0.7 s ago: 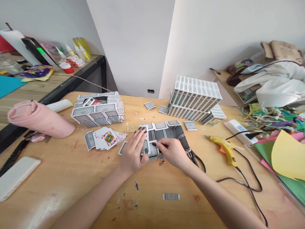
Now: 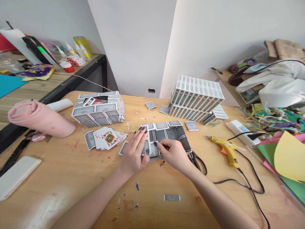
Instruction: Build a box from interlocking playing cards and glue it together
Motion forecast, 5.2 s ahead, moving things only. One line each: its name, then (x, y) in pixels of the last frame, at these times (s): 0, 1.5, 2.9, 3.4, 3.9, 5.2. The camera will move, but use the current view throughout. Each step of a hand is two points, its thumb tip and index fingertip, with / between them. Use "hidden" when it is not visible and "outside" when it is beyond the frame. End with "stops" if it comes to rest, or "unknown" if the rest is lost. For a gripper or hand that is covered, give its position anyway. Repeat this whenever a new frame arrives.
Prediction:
left hand: (146, 152)/(148, 134) (147, 157)/(156, 147) (149, 153)/(152, 155) (145, 149)/(149, 155) (147, 151)/(150, 151) (111, 134)/(111, 131)
right hand: (158, 143)/(164, 154) (157, 153)/(162, 158) (161, 152)/(154, 153) (160, 152)/(154, 155) (157, 152)/(153, 153) (186, 146)/(183, 145)

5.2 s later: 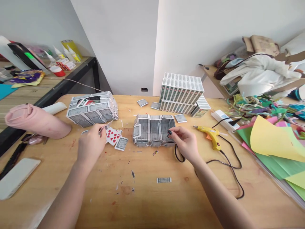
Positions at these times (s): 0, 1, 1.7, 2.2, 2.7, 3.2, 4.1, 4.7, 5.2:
single playing card with patterned back: (102, 130) (164, 136) (159, 142) (160, 145) (162, 144) (167, 134) (162, 129) (163, 127) (164, 127)
left hand: (104, 130)/(105, 128) (149, 138)/(153, 143) (145, 143)/(156, 145) (146, 143)/(155, 146) (146, 143)/(156, 144) (147, 141)/(154, 137) (149, 146)/(151, 142) (149, 146)/(153, 145) (151, 148)/(153, 144)
right hand: (171, 134)/(169, 133) (164, 140)/(164, 139) (166, 143)/(163, 145) (169, 146)/(163, 148) (168, 145)/(163, 146) (167, 139)/(167, 139) (163, 134)/(163, 136) (164, 133)/(164, 133) (165, 133)/(164, 134)

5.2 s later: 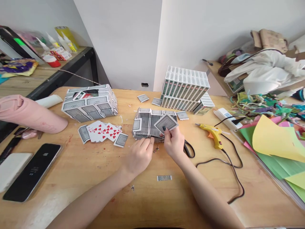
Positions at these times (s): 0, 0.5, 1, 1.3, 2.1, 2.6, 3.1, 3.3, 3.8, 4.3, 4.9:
single playing card with patterned back: (166, 124) (165, 125) (163, 129) (161, 132) (157, 128) stops
left hand: (152, 145)/(154, 141) (158, 147)/(161, 145) (159, 143)/(161, 139) (158, 146)/(161, 140) (160, 141)/(161, 138) (159, 142)/(161, 139) (157, 141)/(162, 139) (158, 141)/(162, 138) (160, 142)/(162, 138) (158, 145)/(160, 141) (157, 142)/(154, 135)
right hand: (166, 131)/(166, 131) (166, 131)/(166, 132) (166, 136)/(164, 141) (166, 137)/(161, 141) (166, 136)/(164, 141) (166, 136)/(162, 140) stops

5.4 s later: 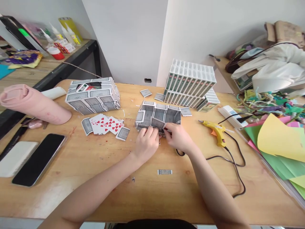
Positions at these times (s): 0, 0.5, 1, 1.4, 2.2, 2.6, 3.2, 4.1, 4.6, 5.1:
single playing card with patterned back: (158, 123) (154, 122) (153, 122) (152, 124) (154, 122) (153, 124) (154, 123) (154, 122) (154, 127) (154, 125)
left hand: (158, 135)/(157, 136) (161, 136)/(158, 134) (160, 135)/(158, 135) (158, 135)/(156, 139) (156, 135)/(155, 133) (153, 134)/(152, 129) (155, 136)/(153, 135) (158, 135)/(158, 133) (165, 145)/(165, 132) (160, 142)/(162, 135)

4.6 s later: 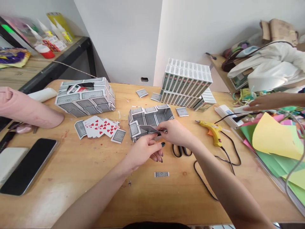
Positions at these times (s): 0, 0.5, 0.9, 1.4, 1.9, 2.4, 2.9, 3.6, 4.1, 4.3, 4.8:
single playing card with patterned back: (150, 129) (150, 127) (156, 117) (164, 125) (161, 128) (158, 129) (157, 124) (158, 126) stops
left hand: (162, 148)/(162, 134) (157, 144)/(159, 137) (154, 144)/(156, 138) (158, 140)/(156, 132) (153, 140)/(155, 134) (152, 138)/(148, 127) (150, 134)/(148, 126) (151, 133)/(149, 126) (152, 134)/(147, 121) stops
right hand: (163, 133)/(158, 135) (163, 131)/(157, 134) (165, 125)/(163, 127) (172, 132)/(170, 130) (170, 128)/(168, 131) (165, 129)/(163, 133) (164, 126)/(167, 130) (165, 127)/(163, 129) (163, 129)/(158, 127) (162, 127)/(159, 126) (163, 126)/(161, 129)

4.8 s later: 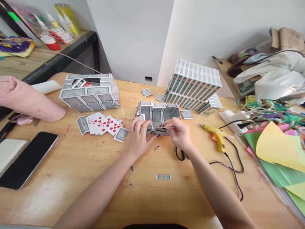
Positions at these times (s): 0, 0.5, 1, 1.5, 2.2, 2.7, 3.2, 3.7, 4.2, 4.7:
left hand: (156, 135)/(151, 122) (156, 135)/(152, 123) (157, 135)/(152, 123) (157, 135)/(152, 124) (157, 135)/(152, 124) (157, 135)/(152, 124) (156, 135)/(152, 126) (155, 135)/(152, 126) (154, 133)/(153, 126) (158, 127)/(157, 128)
right hand: (168, 127)/(167, 131) (169, 128)/(169, 131) (166, 130)/(165, 132) (163, 130)/(162, 132) (162, 133)/(164, 135) (161, 132)/(164, 135) (165, 132)/(163, 133) (164, 131)/(166, 133) (166, 126)/(167, 127) (168, 132)/(169, 128)

